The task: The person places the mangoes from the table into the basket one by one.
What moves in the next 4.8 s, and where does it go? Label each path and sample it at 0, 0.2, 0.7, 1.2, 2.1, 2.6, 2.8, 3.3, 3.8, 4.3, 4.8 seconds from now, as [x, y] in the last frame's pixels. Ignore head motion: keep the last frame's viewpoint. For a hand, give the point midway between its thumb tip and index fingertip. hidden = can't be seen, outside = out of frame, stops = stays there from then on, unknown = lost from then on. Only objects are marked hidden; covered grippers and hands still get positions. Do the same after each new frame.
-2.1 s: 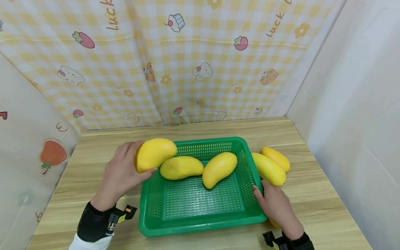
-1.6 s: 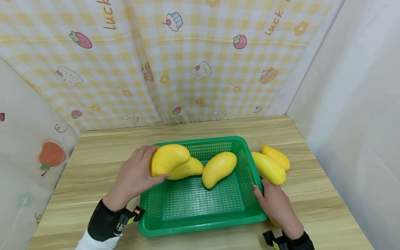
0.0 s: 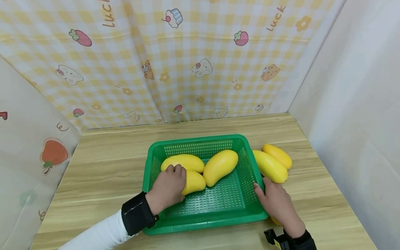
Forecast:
large yellow mango: [189, 183] [189, 184] [189, 185] [189, 186] [183, 189] stops
left hand: [179, 187] [180, 185] [182, 186] [185, 192] [179, 184] [152, 181] [145, 189] [145, 191] stops
right hand: [256, 187] [256, 187] [256, 187] [256, 187] [257, 186] [257, 186] [257, 187] [257, 187] [260, 187] [277, 192] [280, 196]

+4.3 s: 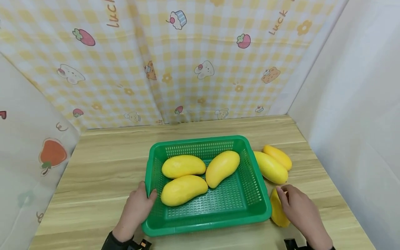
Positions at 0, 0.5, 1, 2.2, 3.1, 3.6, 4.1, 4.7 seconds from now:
small orange-yellow mango: [279, 208] [279, 208] [278, 201] [277, 182] [232, 181] [222, 180] [219, 185] [223, 189]
right hand: [278, 193] [281, 197] [280, 202] [283, 186] [244, 187] [229, 182] [224, 188] [228, 189]

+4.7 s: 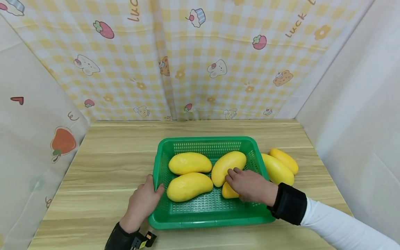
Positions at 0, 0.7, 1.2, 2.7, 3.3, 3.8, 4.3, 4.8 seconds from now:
right hand: [234, 190] [226, 188] [223, 188] [232, 178] [266, 157] [280, 155] [286, 155] [284, 156]

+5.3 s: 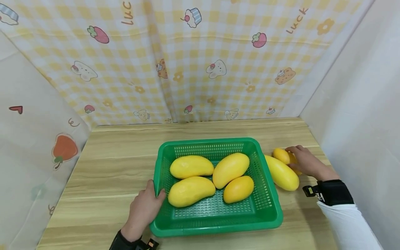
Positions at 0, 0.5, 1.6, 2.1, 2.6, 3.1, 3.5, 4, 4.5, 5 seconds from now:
medium orange-yellow mango: [285, 158] [285, 158] [293, 150] [293, 153] [292, 156] [284, 161] [269, 173] [254, 192] [243, 200] [239, 205]
right hand: [286, 158] [285, 158] [291, 152] [292, 154] [290, 156] [282, 161] [267, 173] [252, 192] [243, 201] [241, 206]

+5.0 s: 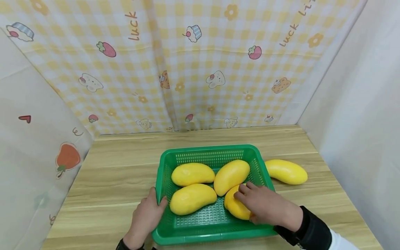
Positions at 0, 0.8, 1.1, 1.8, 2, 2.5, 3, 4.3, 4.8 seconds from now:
medium orange-yellow mango: [241, 208] [243, 216] [244, 216] [243, 216] [245, 214] [248, 213] stops
right hand: [242, 211] [242, 218] [239, 216] [241, 213] [242, 211] [262, 188] [277, 176] [293, 177] [300, 182]

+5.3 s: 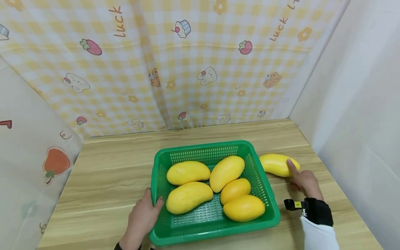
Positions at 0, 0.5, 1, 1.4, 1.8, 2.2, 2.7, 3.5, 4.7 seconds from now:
long yellow mango: [279, 165] [280, 164] [280, 164] [284, 161] [292, 157] [296, 153] [292, 150] [254, 156] [205, 189]
right hand: [292, 173] [290, 168] [289, 167] [292, 161] [302, 153] [307, 146] [303, 140] [258, 141] [193, 179]

